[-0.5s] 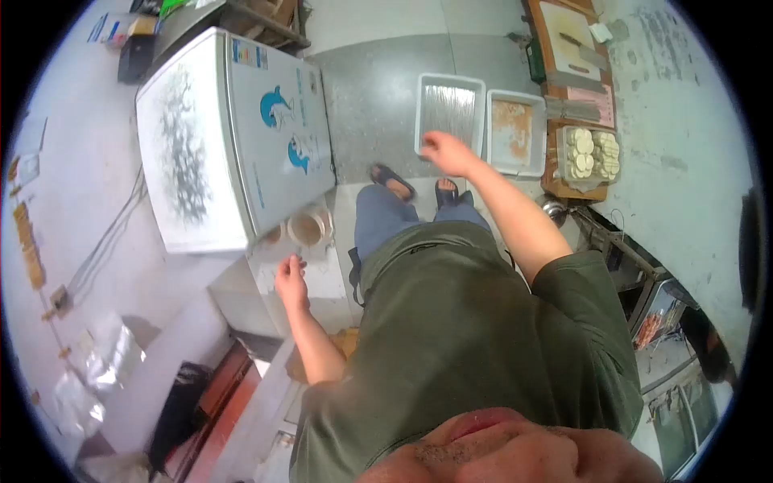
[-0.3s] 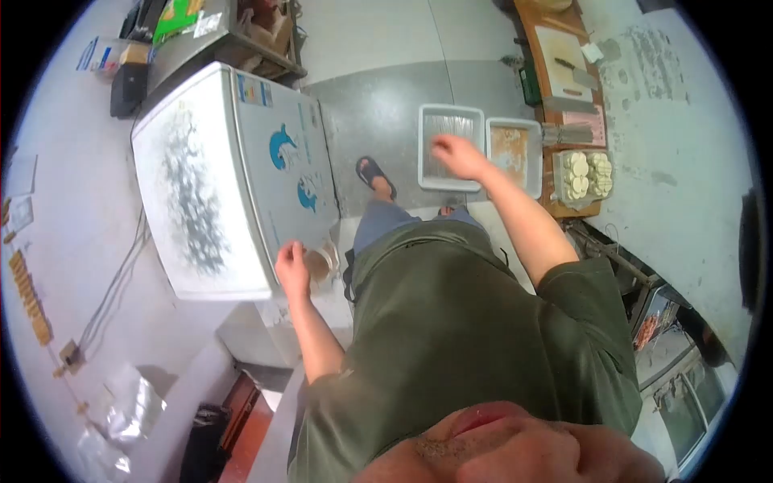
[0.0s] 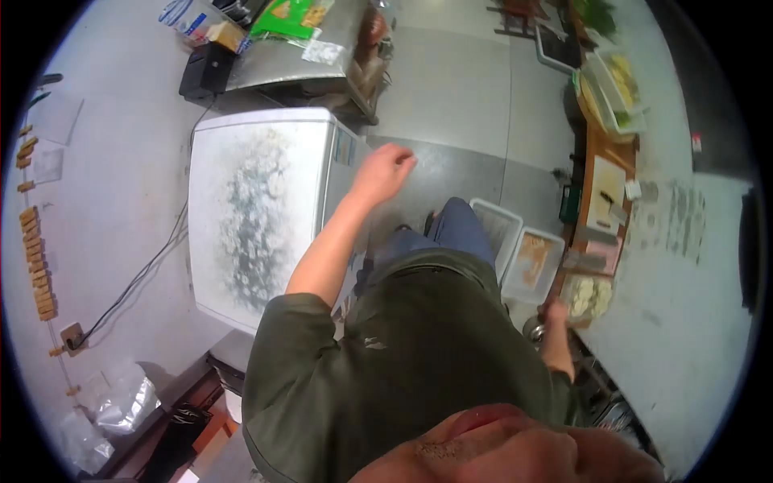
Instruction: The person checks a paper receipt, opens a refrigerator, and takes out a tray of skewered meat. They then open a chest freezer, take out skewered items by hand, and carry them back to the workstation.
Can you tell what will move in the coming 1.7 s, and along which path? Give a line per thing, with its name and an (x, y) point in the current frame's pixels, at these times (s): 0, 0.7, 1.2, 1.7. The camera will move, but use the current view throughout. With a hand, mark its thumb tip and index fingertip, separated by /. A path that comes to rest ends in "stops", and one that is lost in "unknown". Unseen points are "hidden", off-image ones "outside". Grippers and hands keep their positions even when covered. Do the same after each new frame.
left hand: (413, 161)/(409, 157) outside outside unknown
right hand: (547, 298)/(544, 304) (544, 7)/(545, 14) (558, 41)/(560, 43) outside

